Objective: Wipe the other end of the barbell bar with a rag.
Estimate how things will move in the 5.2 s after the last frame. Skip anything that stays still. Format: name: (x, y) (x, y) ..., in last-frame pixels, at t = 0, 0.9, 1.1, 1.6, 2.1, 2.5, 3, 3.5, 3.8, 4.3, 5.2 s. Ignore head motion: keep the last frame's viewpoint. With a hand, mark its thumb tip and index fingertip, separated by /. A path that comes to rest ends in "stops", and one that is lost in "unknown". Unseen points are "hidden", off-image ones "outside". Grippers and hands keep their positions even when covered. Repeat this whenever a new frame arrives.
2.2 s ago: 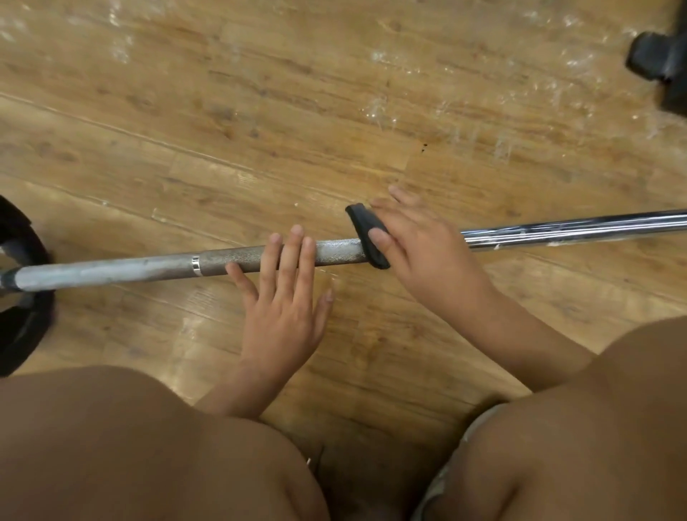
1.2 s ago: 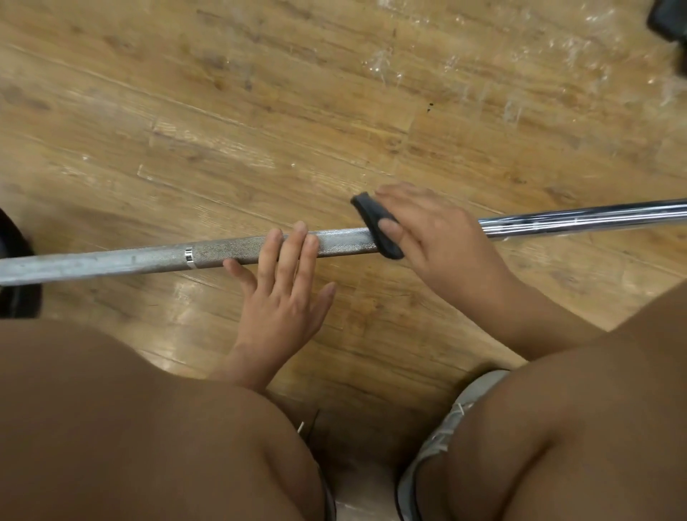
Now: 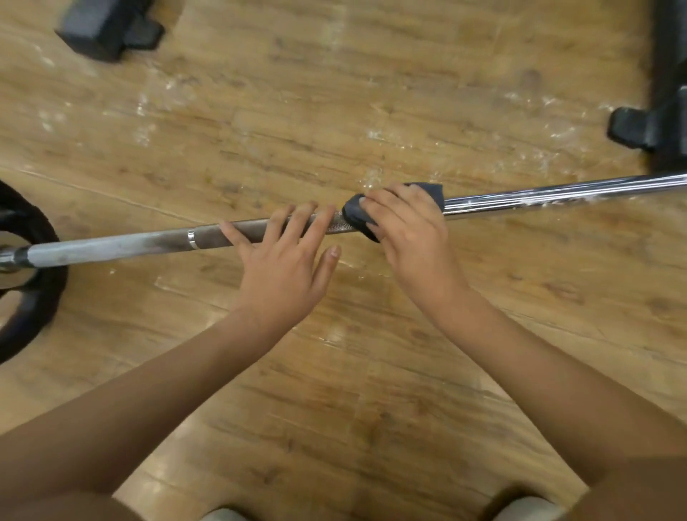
dark gray rag: (392, 209) (427, 163) (429, 166) (445, 161) (460, 148) (428, 168) (448, 164) (471, 162) (471, 172) (462, 211) (502, 274)
steel barbell with black plates: (531, 197) (558, 150) (558, 149) (531, 149) (524, 149) (537, 148) (538, 148) (543, 147) (545, 159) (557, 199) (566, 272)
left hand: (332, 248)/(327, 210) (372, 217)/(362, 157) (381, 209)/(358, 170) (378, 185)/(363, 159) (380, 201)/(363, 152) (381, 208)/(366, 157) (384, 215)/(366, 151) (373, 205)/(367, 157) (374, 217)/(366, 167) (367, 236)/(365, 197) (361, 316)/(375, 268)
right hand: (378, 217)/(373, 200) (416, 175)/(408, 159) (421, 172)/(412, 159) (431, 162)/(425, 151) (446, 143)/(446, 150) (421, 163)/(419, 154) (441, 159)/(438, 164) (465, 155)/(457, 162) (460, 171)/(453, 164) (452, 209)/(444, 199) (483, 283)/(470, 258)

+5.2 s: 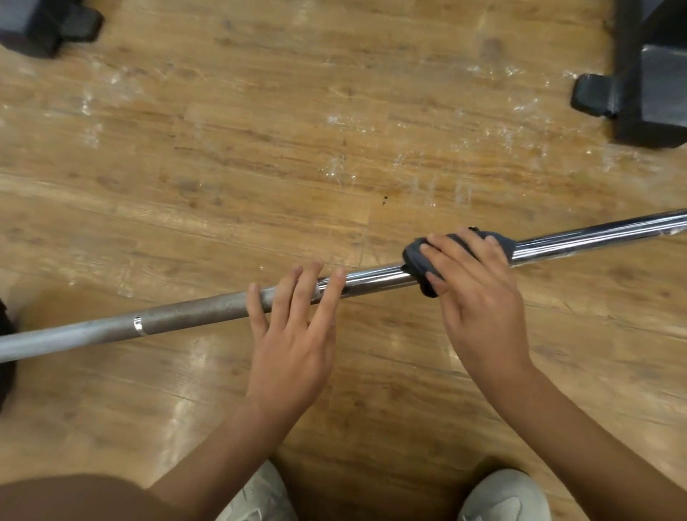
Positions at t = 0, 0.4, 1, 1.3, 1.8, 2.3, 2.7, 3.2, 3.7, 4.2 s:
dark gray rag: (456, 259) (459, 289) (429, 310) (407, 285) (423, 222) (395, 180) (407, 150) (440, 140) (461, 139) (449, 144)
steel barbell with black plates: (515, 254) (526, 282) (523, 298) (521, 270) (499, 210) (499, 160) (483, 138) (484, 133) (486, 135) (474, 136)
left hand: (321, 312)/(329, 263) (330, 349)/(335, 301) (327, 366)/(341, 326) (332, 335)/(335, 289) (345, 281)/(322, 224) (353, 224)/(327, 168) (348, 209)/(323, 146) (367, 211)/(345, 135) (382, 191)/(381, 132) (385, 191)/(380, 130)
right hand: (438, 270)/(425, 245) (440, 292)/(428, 273) (414, 320)/(398, 302) (395, 294)/(385, 276) (403, 229)/(396, 214) (380, 190)/(375, 174) (392, 150)/(388, 145) (424, 146)/(417, 139) (447, 143)/(438, 132) (445, 153)/(433, 133)

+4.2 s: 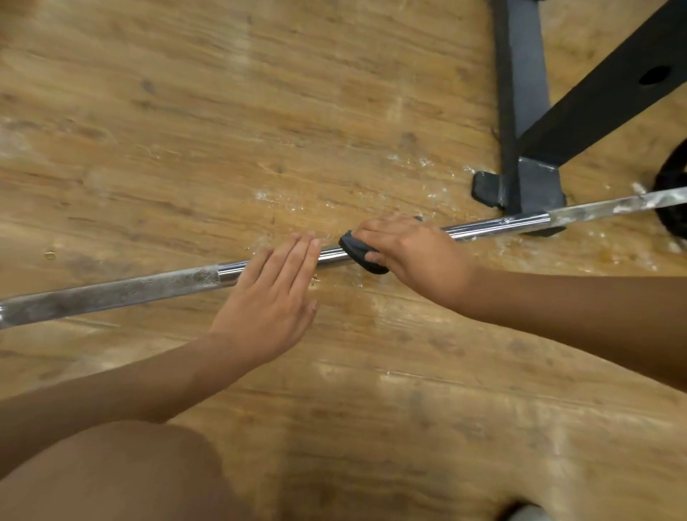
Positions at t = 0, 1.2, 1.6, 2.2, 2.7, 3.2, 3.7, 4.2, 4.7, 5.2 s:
dark gray rag: (374, 246) (387, 242) (403, 240) (401, 242) (423, 237) (398, 248) (407, 277) (394, 322) (433, 344) (427, 364)
steel barbell with black plates: (395, 244) (415, 240) (409, 241) (410, 244) (410, 244) (412, 247) (420, 282) (435, 320) (448, 350) (451, 369)
left hand: (314, 292)/(308, 235) (326, 259)/(298, 220) (300, 283)/(301, 243) (313, 267)/(311, 244) (311, 265)/(310, 240) (313, 270)/(311, 246) (323, 319)/(320, 278) (344, 371)/(323, 319) (360, 422)/(332, 359) (361, 444)/(338, 377)
right hand: (370, 254)/(359, 234) (371, 247)/(364, 228) (384, 244)/(382, 227) (388, 245)/(382, 232) (405, 237)/(396, 231) (383, 262)/(377, 238) (391, 275)/(386, 268) (382, 334)/(373, 314) (417, 346)/(406, 329) (416, 376)/(405, 347)

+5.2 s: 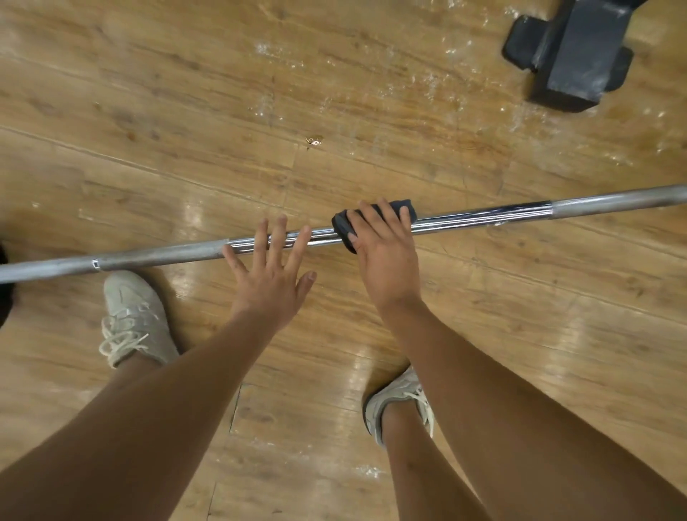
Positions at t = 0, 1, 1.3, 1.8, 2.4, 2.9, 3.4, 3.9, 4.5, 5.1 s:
dark gray rag: (372, 223) (393, 205) (390, 191) (416, 169) (420, 137) (428, 121) (418, 125) (413, 143) (421, 167) (415, 192)
steel barbell with black plates: (391, 229) (384, 211) (384, 198) (388, 178) (395, 144) (389, 129) (387, 133) (388, 150) (386, 175) (391, 197)
left hand: (311, 269)/(298, 223) (339, 223)/(339, 197) (343, 205)/(341, 180) (341, 183)/(336, 154) (340, 149)/(335, 121) (336, 132)/(332, 105) (335, 138)/(329, 105) (346, 173)/(335, 132) (350, 200)/(337, 161) (354, 224)/(339, 186)
right hand: (360, 230)/(359, 208) (389, 211)/(383, 191) (382, 202)/(375, 182) (403, 179)/(396, 157) (407, 141)/(404, 124) (411, 126)/(407, 104) (399, 134)/(396, 111) (396, 161)/(390, 135) (406, 173)/(402, 156) (410, 191)/(405, 173)

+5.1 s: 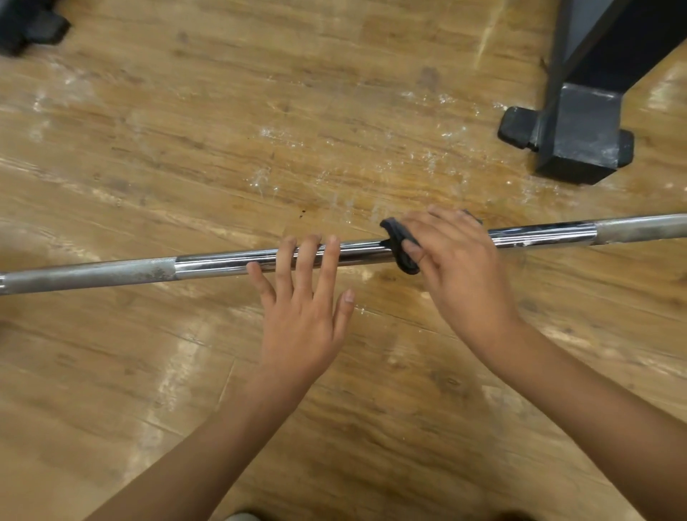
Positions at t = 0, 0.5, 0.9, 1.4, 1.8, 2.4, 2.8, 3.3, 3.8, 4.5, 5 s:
dark gray rag: (421, 242) (423, 270) (451, 277) (450, 250) (465, 215) (450, 184) (471, 180) (503, 186) (476, 216) (470, 236) (474, 239)
steel barbell with black plates: (391, 249) (394, 279) (391, 289) (381, 261) (388, 226) (389, 194) (388, 193) (384, 204) (383, 229) (372, 248) (377, 254)
left hand: (345, 286)/(326, 235) (346, 322)/(328, 269) (344, 324)/(336, 272) (398, 275)/(387, 235) (382, 231)/(379, 204) (375, 198)/(372, 175) (372, 198)/(371, 172) (373, 213)/(372, 179) (385, 255)/(373, 199) (399, 246)/(387, 222) (395, 256)/(376, 225)
right hand: (414, 238)/(407, 220) (407, 280)/(396, 257) (438, 284)/(424, 264) (442, 249)/(431, 236) (455, 217)/(445, 200) (438, 197)/(428, 176) (457, 185)/(447, 170) (477, 194)/(471, 172) (457, 225)/(448, 200) (468, 242)/(458, 211) (464, 250)/(453, 216)

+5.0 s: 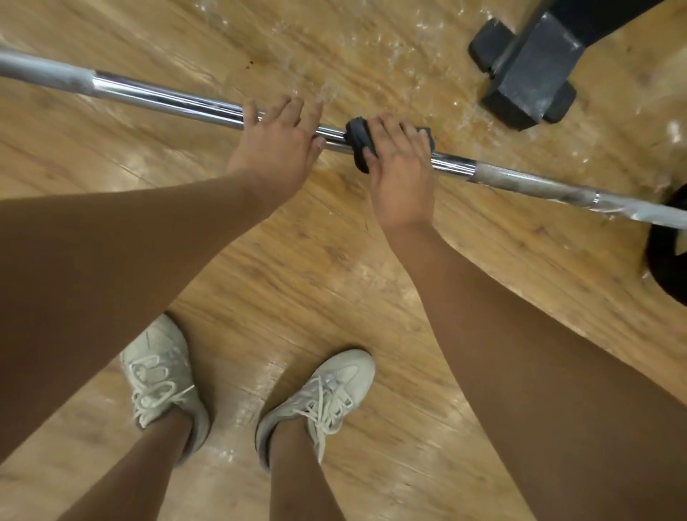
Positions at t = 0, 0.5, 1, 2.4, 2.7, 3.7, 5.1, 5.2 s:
dark gray rag: (385, 144) (403, 152) (385, 166) (422, 225) (454, 232) (405, 228) (410, 281) (407, 287)
steel barbell with black plates: (301, 130) (303, 141) (295, 158) (283, 208) (290, 211) (285, 209) (279, 269) (275, 276)
left hand: (314, 138)/(309, 102) (315, 144)/(309, 114) (312, 166)/(306, 129) (368, 219)/(354, 219) (367, 221)/(351, 217) (348, 228)/(348, 200) (344, 288)/(335, 250) (343, 291)/(332, 255)
right hand: (374, 150)/(377, 117) (387, 151)/(396, 128) (371, 169)/(377, 148) (408, 224)/(409, 207) (440, 233)/(444, 216) (398, 230)/(396, 208) (397, 295)/(396, 264) (393, 298)/(395, 267)

